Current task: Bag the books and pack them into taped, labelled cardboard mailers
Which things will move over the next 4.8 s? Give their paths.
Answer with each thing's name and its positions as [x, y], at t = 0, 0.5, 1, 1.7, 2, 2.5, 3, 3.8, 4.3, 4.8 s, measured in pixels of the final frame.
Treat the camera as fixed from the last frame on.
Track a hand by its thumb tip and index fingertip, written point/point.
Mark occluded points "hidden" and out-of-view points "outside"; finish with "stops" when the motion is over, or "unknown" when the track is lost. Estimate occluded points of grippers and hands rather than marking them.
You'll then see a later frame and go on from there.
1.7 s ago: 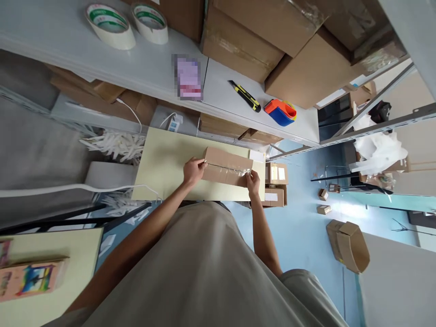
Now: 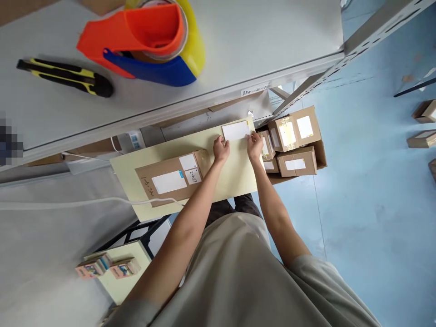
white adhesive label: [236, 131] [235, 130] [235, 130] [215, 134] [214, 134] [191, 134] [175, 189] [138, 203] [105, 236] [116, 214]
right hand: [250, 133]/[251, 131] [249, 133]/[247, 131] [248, 129]/[246, 132] [223, 124]/[223, 135] [224, 125]/[224, 134] [220, 124]/[225, 133] [187, 179]/[201, 179] [149, 196]/[167, 190] [131, 231]/[131, 229] [119, 229]/[126, 229]

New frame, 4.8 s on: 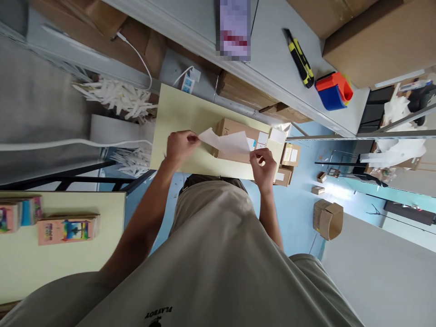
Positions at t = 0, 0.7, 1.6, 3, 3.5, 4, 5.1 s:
right hand: [252, 154]/[250, 157] [248, 151]/[246, 156] [251, 159]/[248, 160] [251, 149]/[249, 153] [250, 150]/[250, 154] [248, 141]/[247, 145] [232, 143]/[233, 146]

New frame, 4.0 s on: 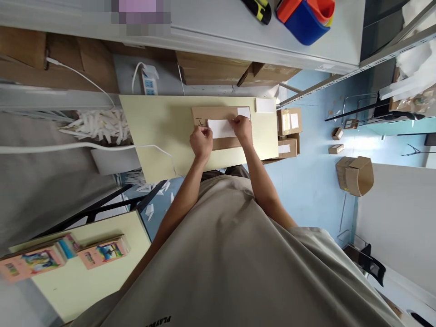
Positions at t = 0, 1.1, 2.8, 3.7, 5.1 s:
taped cardboard mailer box: [221, 127] [221, 127] [229, 135] [268, 151] [286, 148]
white adhesive label: [221, 128] [222, 127] [224, 119] hidden [296, 147]
left hand: [208, 129]/[209, 130] [209, 134]/[209, 131] [209, 150]/[209, 145] [265, 145]/[258, 142] [285, 170]/[282, 167]
right hand: [230, 122]/[230, 127] [213, 130]/[215, 133] [256, 144]/[255, 139] [302, 153]/[291, 153] [314, 159]/[308, 159]

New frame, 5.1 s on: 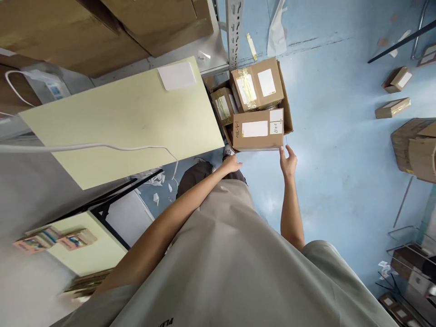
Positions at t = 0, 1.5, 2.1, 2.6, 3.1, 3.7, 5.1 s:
small pink picture book: [74, 241] [74, 241] [74, 241] [86, 236] [82, 234] [58, 234] outside
left hand: [242, 166]/[241, 160] [66, 286]/[71, 276] [65, 265]/[72, 258] [86, 240]/[95, 237] [82, 241]/[93, 237] [65, 236]/[80, 235] [11, 177]/[28, 166]
right hand: [281, 146]/[282, 145] [59, 276]/[72, 253] [39, 267]/[55, 251] [75, 235]/[79, 231] [78, 232]/[81, 229] [36, 249]/[60, 228] outside/[27, 169]

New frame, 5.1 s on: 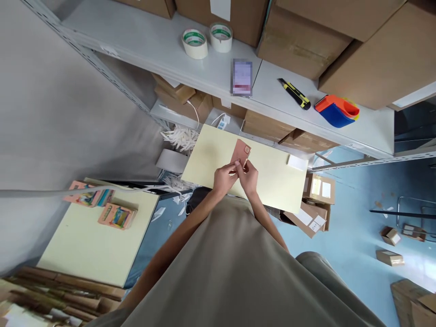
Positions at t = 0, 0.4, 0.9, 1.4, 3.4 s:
left hand: [243, 168]/[243, 166] [230, 159]/[231, 160] [242, 163]/[241, 158] [230, 159]/[227, 156] [244, 168]/[253, 163]
right hand: [238, 160]/[237, 165] [245, 157]/[242, 162] [238, 158]/[235, 157] [246, 158]/[242, 157] [236, 155]/[233, 155]

